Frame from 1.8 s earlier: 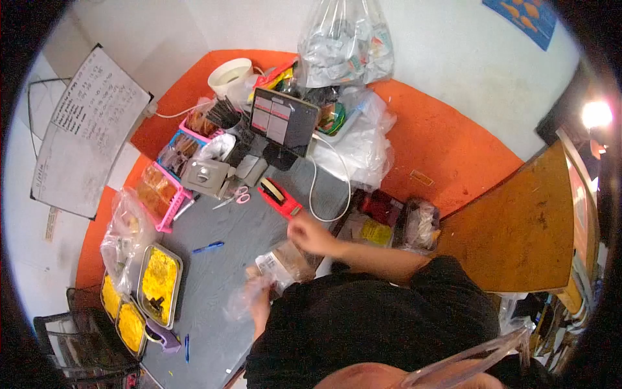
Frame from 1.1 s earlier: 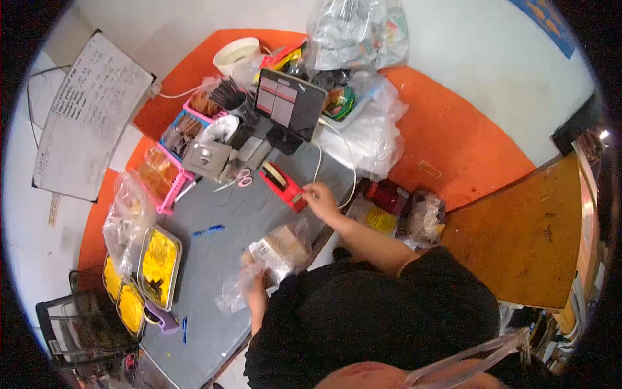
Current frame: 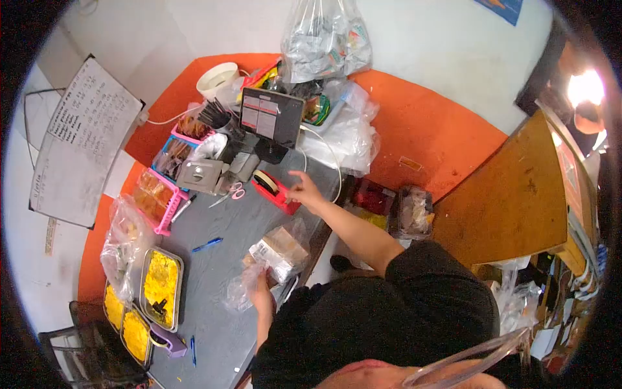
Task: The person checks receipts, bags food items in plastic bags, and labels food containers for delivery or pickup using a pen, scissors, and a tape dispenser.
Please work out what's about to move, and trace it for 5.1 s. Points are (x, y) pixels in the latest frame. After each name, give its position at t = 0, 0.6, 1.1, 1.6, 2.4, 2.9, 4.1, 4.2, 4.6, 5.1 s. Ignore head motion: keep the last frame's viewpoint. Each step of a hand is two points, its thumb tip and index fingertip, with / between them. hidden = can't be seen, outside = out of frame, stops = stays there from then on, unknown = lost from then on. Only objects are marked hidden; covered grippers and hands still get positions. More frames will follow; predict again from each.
brown food box in a tied clear bag: (275, 257) (301, 258) (372, 228) (387, 213) (366, 228) (425, 270) (429, 337) (428, 338) (426, 334) (433, 333)
left hand: (262, 271)/(258, 266) (290, 267)/(290, 262) (362, 227)/(360, 226) (381, 213)/(379, 211) (360, 231)/(362, 227) (427, 256)/(428, 255) (440, 335)/(436, 314) (438, 334)/(435, 317) (437, 332)/(434, 330) (444, 330)/(442, 328)
right hand: (287, 195)/(289, 174) (360, 225)/(371, 202) (429, 246)/(433, 232) (427, 240)/(429, 224) (438, 257)/(453, 241) (472, 333)/(488, 329) (484, 341)/(487, 323) (478, 346)/(480, 328) (479, 352)/(467, 334) (481, 351)/(467, 335)

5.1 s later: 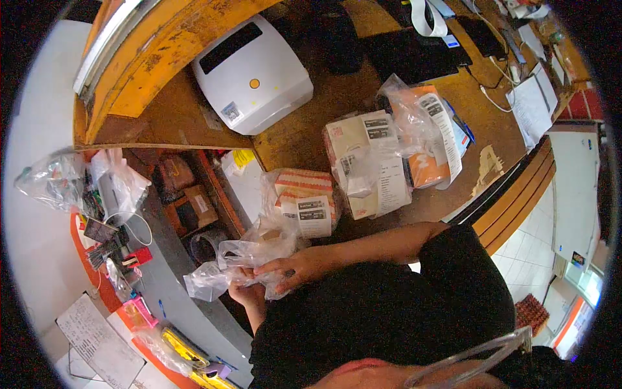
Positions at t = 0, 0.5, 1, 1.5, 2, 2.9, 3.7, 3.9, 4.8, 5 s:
brown food box in a tied clear bag: (253, 272) (257, 268) (277, 278) (324, 249) (301, 251) stops
white printed order receipt: outside outside outside outside outside (384, 248) (340, 252) (336, 248) (359, 253) (354, 257)
striped food box in a tied clear bag: (299, 204) (302, 202) (281, 208) (319, 310) stops
left hand: (237, 277)/(239, 273) (238, 276)/(238, 271) (244, 298)/(241, 289) (309, 266)/(311, 255) (348, 307)/(328, 347) (458, 325)/(455, 316) (354, 275)/(353, 266) (352, 278)/(351, 269) (366, 287)/(364, 282) (365, 288)/(363, 283)
right hand: (280, 293)/(257, 273) (281, 259)/(284, 240) (275, 211)/(256, 192) (437, 215)/(478, 139) unknown

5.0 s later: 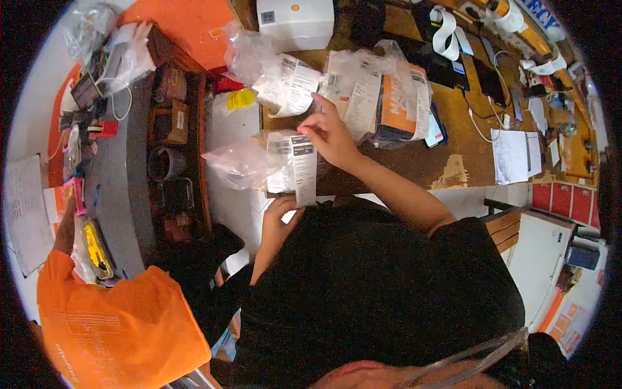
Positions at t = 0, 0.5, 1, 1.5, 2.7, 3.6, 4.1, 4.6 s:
brown food box in a tied clear bag: (275, 163) (276, 165) (276, 153) (281, 156) (285, 155) (162, 4) hidden hidden
white printed order receipt: (304, 169) (300, 172) (299, 163) (295, 164) (295, 159) (278, 3) hidden hidden
left hand: (301, 212)/(301, 203) (290, 204)/(291, 199) (291, 192)/(293, 188) (284, 193)/(285, 188) (275, 189)/(271, 186) (191, 209)/(160, 182) (236, 211)/(228, 208) (260, 192)/(254, 188)
right hand: (307, 129)/(318, 94) (298, 131)/(273, 113) (316, 200)/(307, 178) (306, 193)/(319, 182) (319, 188)/(327, 178) unknown

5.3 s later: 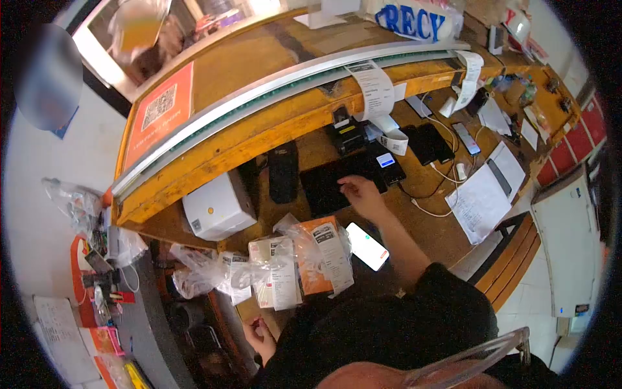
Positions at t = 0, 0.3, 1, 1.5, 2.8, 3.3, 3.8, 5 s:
clear plastic carrier bag: hidden hidden hidden hidden hidden (77, 284) (102, 331) (110, 351)
left hand: (262, 322)/(257, 318) (260, 360)/(251, 360) outside outside (126, 331)/(130, 332) (99, 313)/(104, 304) (120, 348)/(113, 340) (114, 347)/(117, 348)
right hand: (344, 190)/(341, 184) (289, 334)/(281, 335) (231, 384)/(228, 384) (190, 333)/(189, 326) (118, 229)/(120, 227) (86, 282)/(87, 280) (117, 326)/(105, 314) (115, 344)/(118, 344)

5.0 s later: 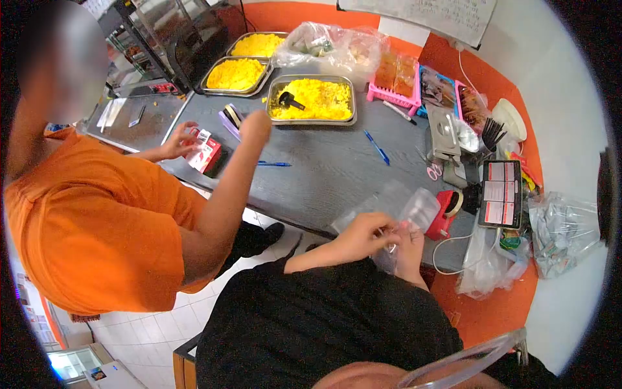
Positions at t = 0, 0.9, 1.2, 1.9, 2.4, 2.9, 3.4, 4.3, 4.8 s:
clear plastic carrier bag: (394, 214) (391, 227) (378, 205) (366, 233) (349, 204) (362, 201) (367, 192) (379, 213) (377, 187)
red food box with a label: (203, 152) (203, 152) (203, 152) (203, 152) (216, 160) (272, 177) (288, 190) (369, 195) (374, 187)
left hand: (396, 243)/(391, 224) (374, 242)/(354, 225) (321, 196)/(321, 189) (304, 213)/(310, 205) (242, 170)/(219, 162) (301, 200)/(285, 183) (265, 190)/(265, 186) (343, 171)/(347, 164) (344, 174)/(336, 162)
right hand: (399, 224)/(395, 223) (434, 232)/(442, 190) (424, 231)/(423, 218) (428, 270)/(424, 267) (397, 210)/(392, 205) (357, 222)/(355, 202) (306, 201)/(310, 194) (405, 190)/(403, 186) (416, 191)/(424, 186)

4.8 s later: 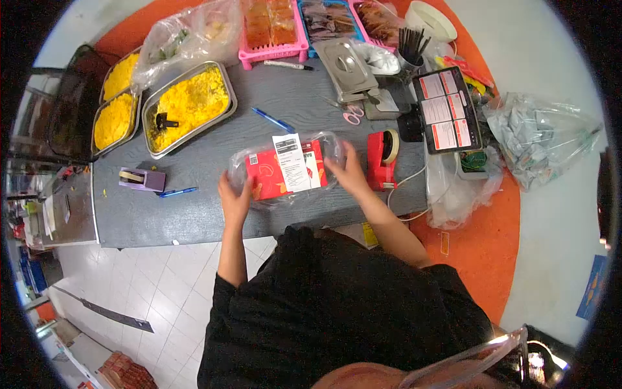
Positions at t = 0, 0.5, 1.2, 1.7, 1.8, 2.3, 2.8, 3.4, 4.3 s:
clear plastic carrier bag: (288, 170) (302, 174) (291, 181) (292, 178) (292, 178) (289, 182) (292, 190) (300, 186) (297, 206)
red food box with a label: (287, 169) (300, 174) (297, 175) (289, 176) (289, 176) (289, 176) (289, 176) (293, 188) (297, 198)
left hand: (243, 178)/(229, 170) (280, 191)/(254, 170) (314, 182)/(307, 151) (264, 200)/(242, 186) (262, 206)/(223, 199) (276, 227)/(279, 230) (280, 244)/(286, 246) (211, 197)/(220, 183) (304, 237)/(295, 202)
right hand: (334, 154)/(343, 142) (332, 172)/(346, 153) (417, 107)/(424, 101) (411, 83)/(417, 79) (395, 68)/(399, 60) (388, 53)/(392, 52) (287, 220)/(291, 215) (380, 137)/(377, 134) (254, 228)/(253, 202)

